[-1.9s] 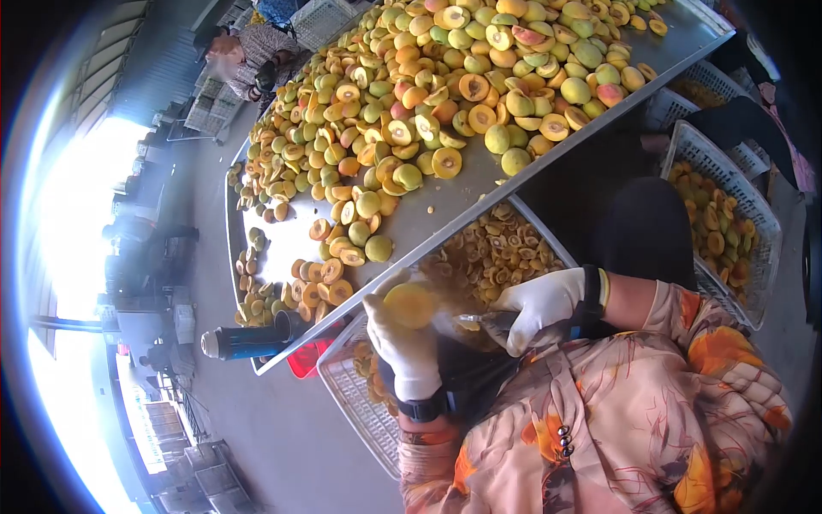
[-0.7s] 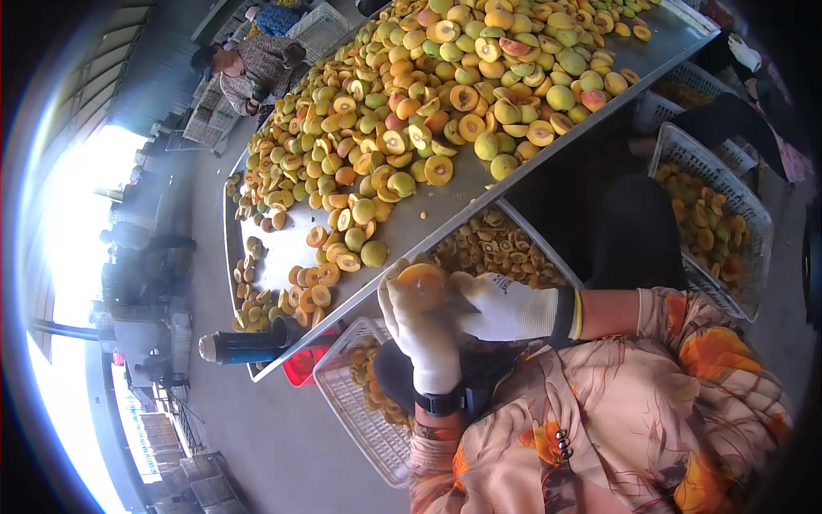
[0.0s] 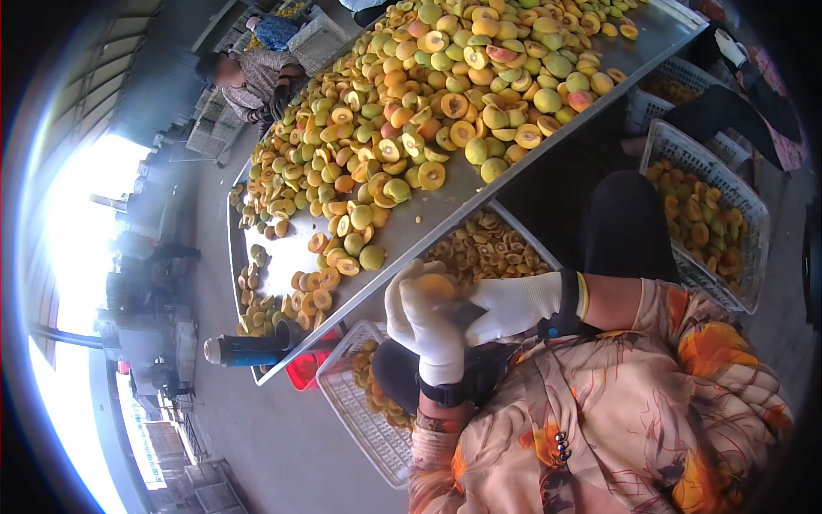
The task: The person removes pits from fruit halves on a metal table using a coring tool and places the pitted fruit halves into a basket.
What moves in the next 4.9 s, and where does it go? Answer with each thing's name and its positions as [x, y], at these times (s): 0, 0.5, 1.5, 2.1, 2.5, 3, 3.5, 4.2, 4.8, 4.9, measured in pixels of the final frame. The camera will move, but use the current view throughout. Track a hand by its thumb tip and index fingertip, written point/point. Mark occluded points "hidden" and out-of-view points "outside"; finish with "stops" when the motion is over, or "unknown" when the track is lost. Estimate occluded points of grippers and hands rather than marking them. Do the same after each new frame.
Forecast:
metal coring tool: [462, 311] [464, 307] [472, 281] [433, 317] [452, 332] [458, 318] [490, 292] [420, 276] [463, 325] [465, 325]
yellow-orange peach half: [329, 279] [329, 279] [332, 281] [406, 298] [422, 307] [439, 292] hidden hidden hidden hidden
yellow peach half: hidden hidden hidden hidden hidden hidden hidden [369, 270] [426, 293] [428, 293]
left hand: [403, 283]/[416, 266] [415, 268]/[438, 259] [333, 277]/[323, 274] [371, 303]/[388, 279] [387, 307]/[404, 283] [412, 286]/[431, 259] [335, 334]/[326, 333] [380, 266]/[380, 254] [397, 297]/[417, 283] [402, 295]/[421, 282]
right hand: [473, 339]/[454, 328] [488, 334]/[496, 332] [479, 289]/[482, 279] [430, 329]/[423, 312] [445, 355]/[433, 343] [486, 348]/[497, 341] [501, 298]/[503, 290] [432, 291]/[430, 278] [458, 344]/[437, 329] [469, 346]/[447, 336]

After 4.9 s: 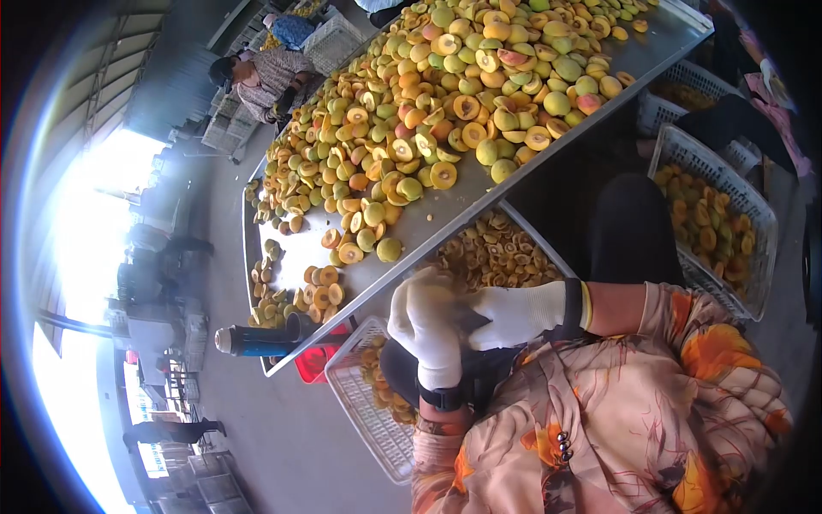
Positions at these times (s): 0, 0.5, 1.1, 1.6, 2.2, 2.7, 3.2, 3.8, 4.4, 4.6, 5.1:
metal coring tool: [469, 317] [467, 307] [463, 311] [503, 291] [446, 266] [470, 302] [464, 309] [464, 303] [496, 303] [482, 290] [461, 271]
yellow-green peach half: [389, 251] [389, 251] [389, 251] [389, 251] [407, 259] [438, 278] [434, 286] [445, 287] hidden hidden hidden
left hand: [409, 286]/[428, 274] [415, 279]/[434, 266] [412, 272]/[442, 266] [362, 309]/[345, 304] [382, 255]/[395, 238] [412, 277]/[420, 260] [397, 273]/[425, 262] [414, 268]/[443, 260] [346, 339]/[355, 338] [338, 301]/[325, 296] [350, 258]/[346, 256]
right hand: [472, 339]/[451, 328] [468, 324]/[458, 321] [477, 338]/[480, 337] [512, 299]/[515, 289] [454, 287]/[454, 265] [465, 308]/[464, 293] [467, 335]/[450, 326] [477, 337]/[475, 335] [510, 312]/[511, 303] [497, 297]/[498, 289] [469, 286]/[473, 271]

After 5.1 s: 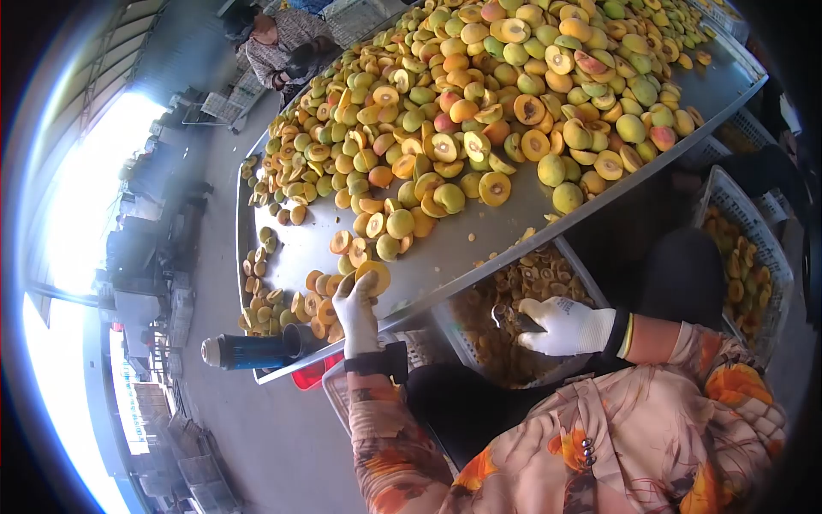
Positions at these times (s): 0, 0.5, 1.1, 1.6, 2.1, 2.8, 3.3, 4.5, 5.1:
metal coring tool: [516, 319] [507, 372] [528, 380] [533, 357] [535, 357] [524, 351] [517, 347] [512, 362] [506, 352]
yellow peach half: [372, 278] [479, 356] [507, 367] [506, 353] [501, 362] [524, 357] [493, 345] [483, 346] [499, 343]
left hand: [370, 278]/[363, 271] [440, 367]/[465, 326] [467, 365]/[488, 340] [475, 357]/[483, 306] [459, 355]/[497, 322] [521, 333]/[530, 344] [487, 351]/[481, 323] [439, 335]/[477, 315] [448, 338]/[483, 309]
right hand: [526, 339]/[530, 320] [511, 384]/[508, 368] [529, 398]/[514, 391] [531, 376]/[532, 366] [542, 367]/[540, 344] [563, 354]/[564, 344] [526, 363]/[521, 349] [523, 395]/[510, 382] [521, 382]/[499, 364]

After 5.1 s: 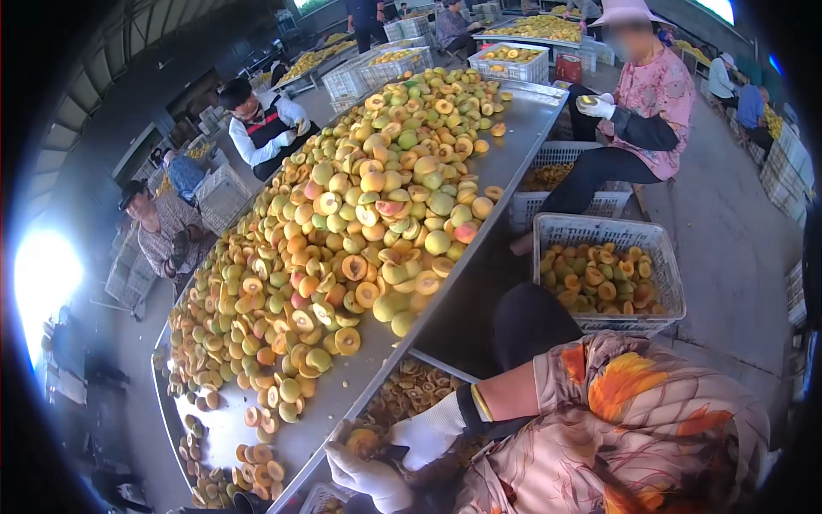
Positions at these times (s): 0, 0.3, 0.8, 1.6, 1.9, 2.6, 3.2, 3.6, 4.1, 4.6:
metal coring tool: [392, 451] [396, 453] [401, 479] [414, 446] [382, 442] [410, 473] [410, 470] [411, 458] [411, 459] [403, 475]
yellow peach half: [363, 442] [369, 442] [364, 466] hidden hidden hidden hidden hidden hidden hidden
yellow-green peach half: [289, 410] [289, 410] [289, 410] [287, 408] [313, 438] [371, 466] [378, 460] [377, 446] [383, 445] [352, 474]
left hand: [323, 447]/[346, 425] [326, 441]/[353, 423] [318, 472]/[348, 447] [300, 415]/[281, 400] [313, 447]/[303, 421] [344, 478]/[348, 455] [345, 459]/[359, 441] [355, 449]/[357, 432] [349, 443]/[365, 426] [317, 474]/[338, 456]
right hand: [414, 467]/[394, 462] [411, 478]/[399, 471] [429, 502]/[440, 489] [432, 450]/[429, 442] [395, 453]/[386, 440] [409, 477]/[401, 467] [425, 488]/[420, 488] [425, 477]/[423, 474] [431, 482]/[441, 472] [437, 486]/[442, 479]

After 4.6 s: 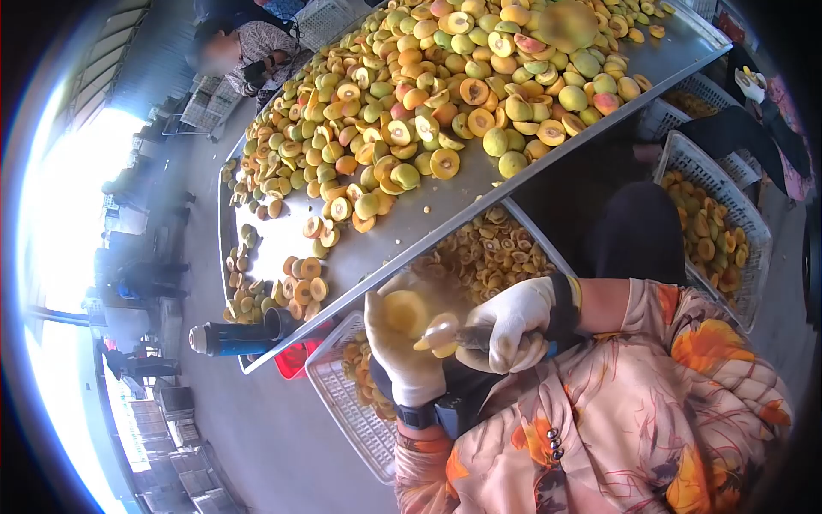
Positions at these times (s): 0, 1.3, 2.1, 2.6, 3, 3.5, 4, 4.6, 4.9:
metal coring tool: [465, 337] [475, 289] [475, 322] [465, 326] [469, 326] [469, 318] [460, 322] [474, 316] [475, 303]
yellow-green peach half: [367, 206] [418, 273] [442, 299] [431, 304] [433, 299] [433, 296] [429, 295] [358, 356] hidden
left hand: [364, 304]/[396, 288] [415, 261]/[416, 247] [405, 298]/[431, 277] [396, 308]/[418, 282] [399, 293]/[429, 281] [390, 288]/[425, 278] [391, 283]/[425, 271] [335, 335]/[341, 329] [350, 247]/[335, 244]
right hand: [498, 366]/[505, 358] [486, 312]/[482, 293] [470, 340]/[460, 328] [462, 337]/[456, 321] [468, 345]/[460, 341] [470, 340]/[457, 332] [459, 344]/[449, 333] [491, 346]/[496, 338] [485, 323]/[488, 310]

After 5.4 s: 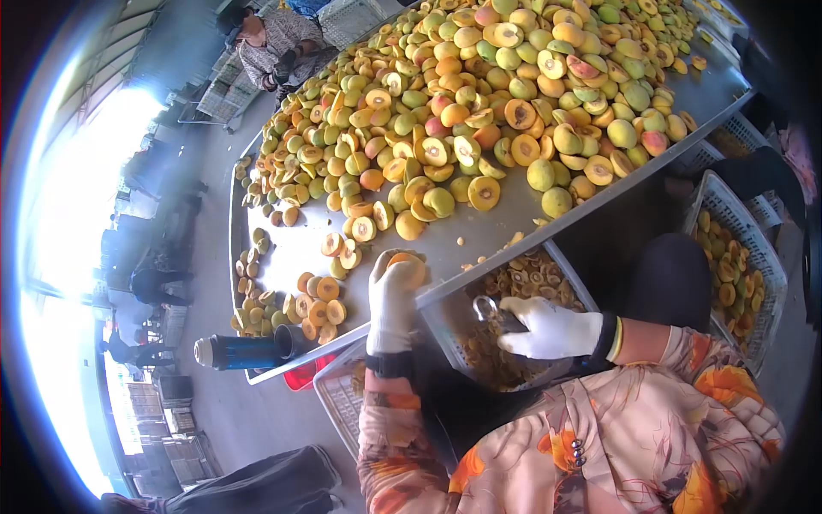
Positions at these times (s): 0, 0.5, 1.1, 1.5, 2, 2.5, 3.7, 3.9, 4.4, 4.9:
metal coring tool: [498, 315] [507, 379] [510, 388] [525, 355] [519, 310] [516, 376] [514, 415] [505, 391] [521, 348] [493, 325]
orange peach half: [406, 267] [482, 365] [437, 368] hidden hidden hidden hidden hidden hidden hidden
yellow-orange peach half: [410, 225] [410, 225] [410, 225] [410, 225] [425, 261] [492, 374] [476, 373] [393, 396] hidden hidden
yellow-green peach half: [439, 202] [439, 202] [439, 202] [439, 202] [439, 202] [439, 202] [439, 202] [439, 202] [439, 202] [449, 298]
left hand: [408, 263]/[412, 253] [447, 356]/[475, 333] [416, 369]/[420, 344] [406, 264]/[383, 241] [415, 259]/[418, 238] [470, 385]/[478, 333] [434, 359]/[476, 336] [380, 379]/[386, 369] [424, 225]/[403, 208] [444, 300]/[445, 270]
right hand: [504, 344]/[503, 320] [499, 397]/[491, 382] [537, 420]/[533, 408] [542, 368]/[535, 354] [528, 339]/[528, 317] [517, 396]/[505, 356] [543, 441]/[548, 431] [535, 407]/[535, 397] [539, 355]/[536, 347] [500, 343]/[499, 326]

